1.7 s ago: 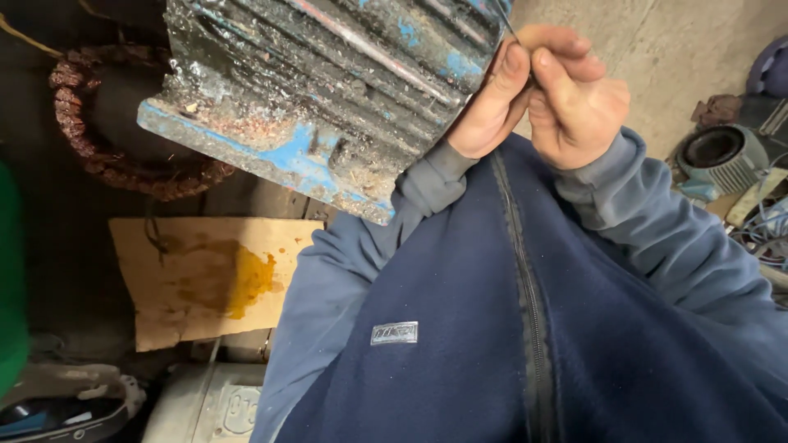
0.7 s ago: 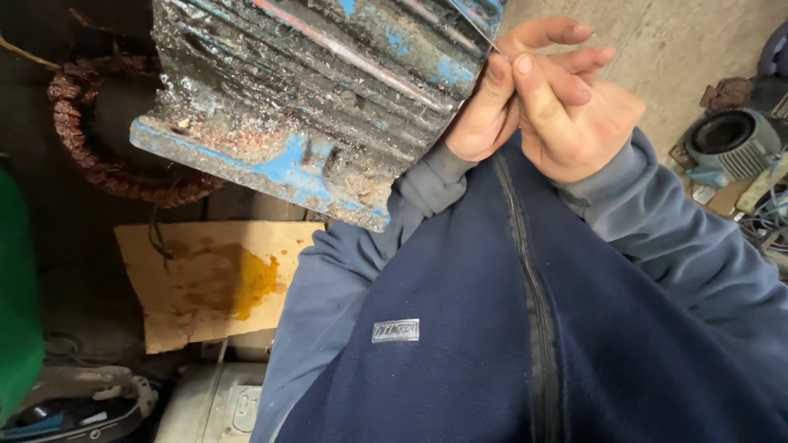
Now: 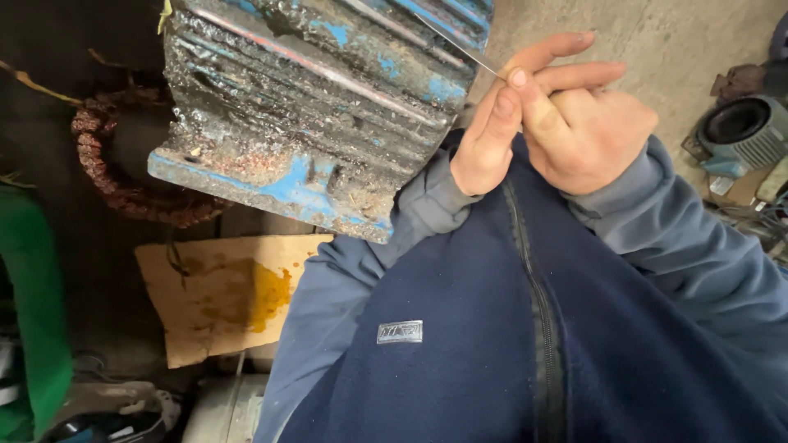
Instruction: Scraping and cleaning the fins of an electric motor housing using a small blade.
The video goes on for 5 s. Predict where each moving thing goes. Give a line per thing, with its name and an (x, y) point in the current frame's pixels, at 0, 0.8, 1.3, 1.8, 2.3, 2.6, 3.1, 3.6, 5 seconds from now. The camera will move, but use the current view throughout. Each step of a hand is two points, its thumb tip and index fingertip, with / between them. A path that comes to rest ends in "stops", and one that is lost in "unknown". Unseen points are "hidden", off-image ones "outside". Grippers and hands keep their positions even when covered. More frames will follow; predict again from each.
small knife with dark handle: (495, 73) (481, 70) (478, 73) (487, 49) (483, 68) (478, 65) (476, 70) (484, 74) (473, 80)
left hand: (509, 104)/(572, 49) (531, 109)/(561, 57) (532, 125)/(563, 55) (544, 120)/(567, 43) (473, 86)/(570, 63) (462, 74)/(569, 73) (455, 73)/(574, 63) (476, 84)/(592, 50) (482, 78)/(558, 66)
right hand: (537, 99)/(514, 71) (529, 117)/(502, 67) (536, 120)/(502, 80) (547, 107)/(512, 60) (535, 110)/(494, 78) (533, 123)/(491, 79) (525, 120)/(490, 83) (531, 112)/(533, 107) (507, 130)/(521, 104)

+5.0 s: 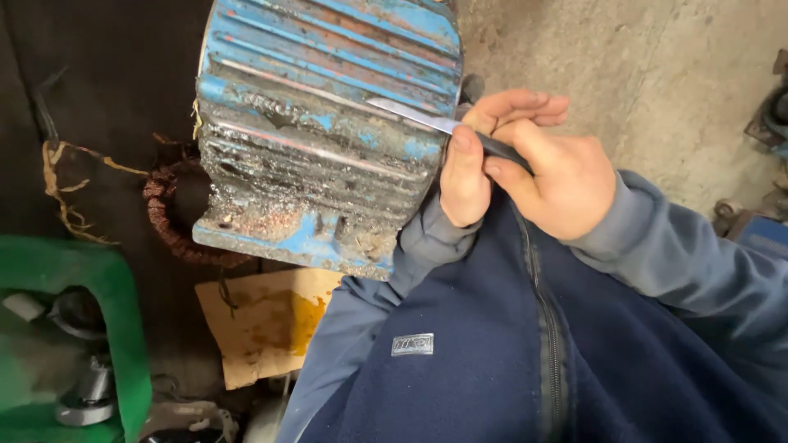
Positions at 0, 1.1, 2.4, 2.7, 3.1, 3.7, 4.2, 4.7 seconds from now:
small knife with dark handle: (454, 128) (464, 133) (469, 138) (470, 140) (466, 137) (462, 136) (436, 121) (452, 135)
left hand: (457, 129)/(533, 105) (469, 135)/(547, 110) (480, 143)/(547, 119) (478, 145)/(547, 117) (471, 142)/(551, 123) (470, 133)/(552, 122) (437, 110)/(534, 88) (461, 131)/(544, 123)
right hand: (492, 167)/(501, 143) (502, 158)/(509, 173) (502, 166)/(501, 163) (506, 168)/(506, 169) (501, 164)/(492, 157) (500, 156)/(479, 153) (485, 132)/(492, 165) (498, 158)/(484, 168)

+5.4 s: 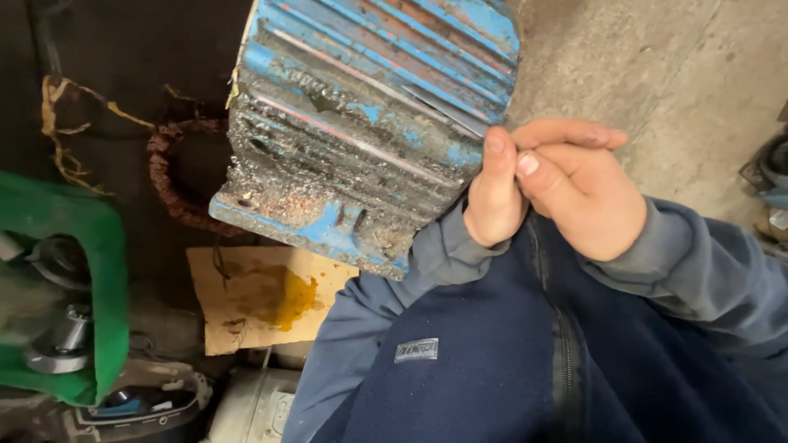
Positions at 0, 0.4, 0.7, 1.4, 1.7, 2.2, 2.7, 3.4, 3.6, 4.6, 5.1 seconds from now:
small knife with dark handle: (481, 130) (481, 125) (490, 137) (464, 122) (487, 135) (476, 125) (477, 130) (459, 123) (474, 133) (513, 149) (552, 129)
left hand: (488, 135)/(591, 149) (487, 123)/(583, 132) (498, 140)/(593, 148) (465, 119)/(567, 121) (494, 134)/(590, 139) (476, 117)/(579, 135) (484, 126)/(582, 122) (459, 116)/(567, 123) (482, 128)/(578, 112) (541, 132)/(582, 103) (598, 108)/(598, 68)
right hand: (527, 164)/(508, 184) (523, 157)/(510, 178) (529, 173)/(519, 174) (516, 161)/(507, 173) (530, 177)/(525, 173) (516, 161)/(511, 167) (520, 169)/(528, 155) (510, 148)/(501, 184) (526, 165)/(514, 169) (590, 179)/(555, 155) (614, 137)/(576, 115)

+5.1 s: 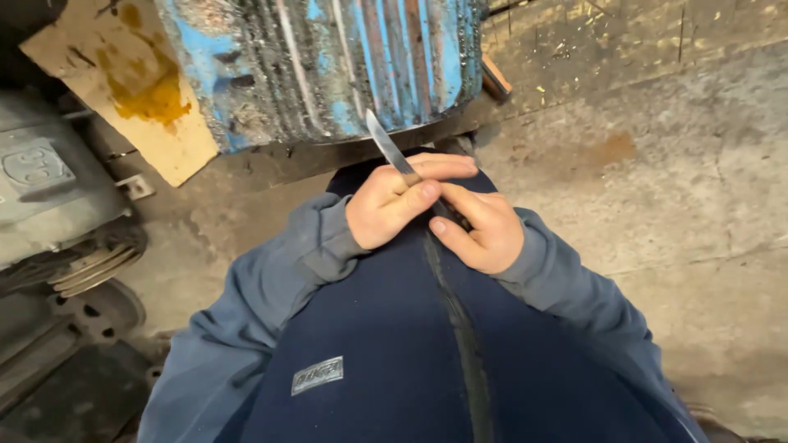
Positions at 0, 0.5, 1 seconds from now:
small knife with dark handle: (410, 176) (406, 202) (385, 216)
left hand: (435, 189)/(464, 172) (414, 217)/(450, 222) (384, 235)/(423, 237)
right hand: (436, 223)/(434, 188) (412, 258)/(435, 225) (388, 275)/(402, 240)

